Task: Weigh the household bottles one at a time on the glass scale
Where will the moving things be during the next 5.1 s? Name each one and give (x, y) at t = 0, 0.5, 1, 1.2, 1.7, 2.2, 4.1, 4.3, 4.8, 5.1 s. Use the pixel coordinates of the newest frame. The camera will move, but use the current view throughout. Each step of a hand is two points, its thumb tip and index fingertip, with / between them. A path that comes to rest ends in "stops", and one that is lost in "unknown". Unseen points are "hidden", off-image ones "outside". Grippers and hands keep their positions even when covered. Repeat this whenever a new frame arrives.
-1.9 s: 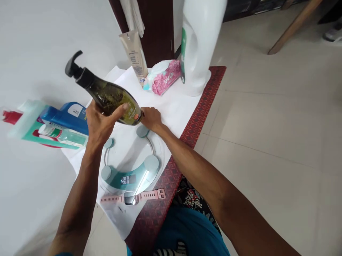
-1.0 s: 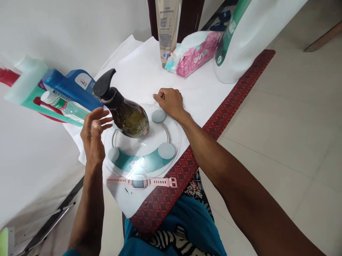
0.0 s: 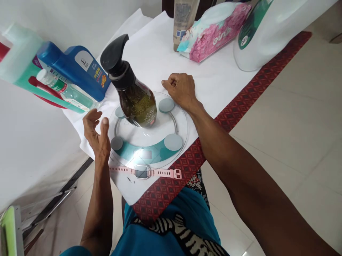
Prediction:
dark green pump bottle: (134, 97) (135, 97) (82, 84) (90, 86) (92, 89) stops
white detergent jug with green label: (273, 28) (273, 28) (273, 28) (273, 28) (273, 28) outside (159, 51) (156, 49) (156, 49) (137, 72)
left hand: (107, 118)/(99, 110) (152, 112)/(135, 108) (101, 88)/(88, 91) (107, 89)/(92, 93) (105, 101)/(98, 100) (108, 105)/(110, 111) (117, 109)/(116, 118) stops
right hand: (161, 81)/(165, 87) (162, 83)/(168, 90) (163, 83)/(168, 89) (163, 82)/(168, 88) (166, 79)/(171, 87) outside (226, 61)/(197, 92) (206, 91)/(215, 109) (196, 98)/(198, 110) (120, 105)/(149, 124)

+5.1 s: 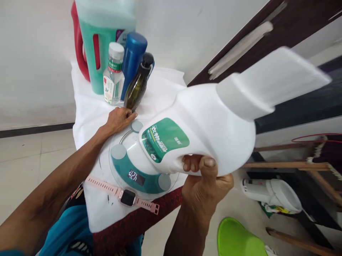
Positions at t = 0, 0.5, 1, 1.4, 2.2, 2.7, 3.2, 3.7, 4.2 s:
white detergent jug with green label: (206, 128) (208, 77) (170, 62) stops
beige squeeze tube: (225, 96) (225, 96) (225, 96) (225, 96) (232, 100) (190, 138) (192, 138) (192, 138) (188, 118)
right hand: (202, 149)/(196, 170) (237, 67)/(216, 98) (195, 61)/(176, 74) (224, 73)/(262, 72) (241, 90)/(243, 98) (187, 135)/(191, 142) (215, 165)/(195, 168) (198, 163)/(192, 160) (173, 127)/(177, 128)

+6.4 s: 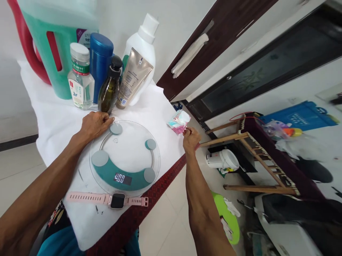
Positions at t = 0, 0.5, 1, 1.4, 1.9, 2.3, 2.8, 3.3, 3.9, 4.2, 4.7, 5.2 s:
dark green pump bottle: (109, 90) (109, 90) (109, 90) (109, 90) (109, 90) (109, 90) (109, 90) (109, 90) (109, 90) (109, 90) (111, 87) (109, 80)
pink wet wipes pack: (179, 122) (179, 122) (151, 135) (129, 144) (133, 144) (133, 144) (130, 143) (160, 109) (148, 101) stops
left hand: (112, 119)/(107, 126) (112, 119)/(106, 126) (112, 120)/(107, 127) (111, 120)/(107, 126) (112, 120)/(107, 125) (112, 119)/(106, 125) (112, 120)/(105, 126) (112, 120)/(106, 127) (112, 121)/(104, 126) (112, 118)/(105, 125) (122, 103)/(103, 92) (124, 103)/(100, 92)
right hand: (189, 130)/(186, 128) (167, 114)/(188, 114) unknown

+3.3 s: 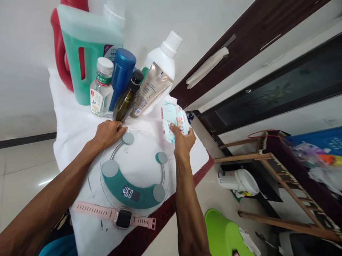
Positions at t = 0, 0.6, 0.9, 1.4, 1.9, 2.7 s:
dark green pump bottle: (126, 101) (126, 101) (126, 101) (128, 96) (130, 92) (160, 133)
pink wet wipes pack: (175, 121) (162, 111) stops
left hand: (125, 128)/(118, 134) (124, 128)/(116, 134) (125, 126)/(117, 133) (137, 112)/(119, 100) (140, 113)/(118, 101) (158, 156)/(147, 136)
right hand: (170, 124)/(178, 127) (161, 121)/(171, 119) (180, 146)/(178, 152) (179, 145)/(177, 151) (171, 143)/(172, 149) (171, 142)/(170, 147)

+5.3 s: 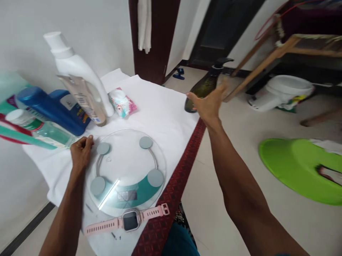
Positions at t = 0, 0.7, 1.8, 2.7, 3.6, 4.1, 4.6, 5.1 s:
beige squeeze tube: (84, 98) (84, 98) (82, 102) (107, 132) (107, 132) (104, 137) (138, 71) (179, 74)
left hand: (92, 136)/(90, 147) (92, 125)/(87, 129) (109, 106)/(83, 93) (64, 144)/(79, 144) (91, 159)/(81, 141) (138, 164)/(117, 134) (174, 114)/(146, 92) (185, 96)/(175, 82)
right hand: (185, 96)/(189, 85) (144, 113)/(145, 116) (144, 113)/(144, 116) (142, 112)/(143, 116) (143, 114)/(145, 117) (144, 112)/(141, 114) (142, 114)/(139, 115) unknown

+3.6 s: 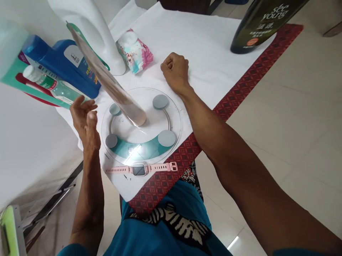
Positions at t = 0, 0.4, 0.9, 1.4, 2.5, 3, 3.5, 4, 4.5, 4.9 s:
beige squeeze tube: (107, 80) (106, 88) outside outside outside stops
pink wet wipes pack: (135, 52) (135, 52) (135, 52) (135, 52) (138, 46) (129, 83) (137, 120) stops
left hand: (95, 111)/(90, 97) (147, 121)/(123, 87) (201, 28)/outside (240, 13)/outside (142, 52)/(126, 36) (119, 93)/(103, 73) (127, 144)/(110, 108) (93, 117)/(98, 120) (91, 118)/(89, 113) (143, 125)/(124, 104)
right hand: (162, 65)/(163, 69) (163, 62)/(158, 65) (160, 64)/(155, 66) unknown

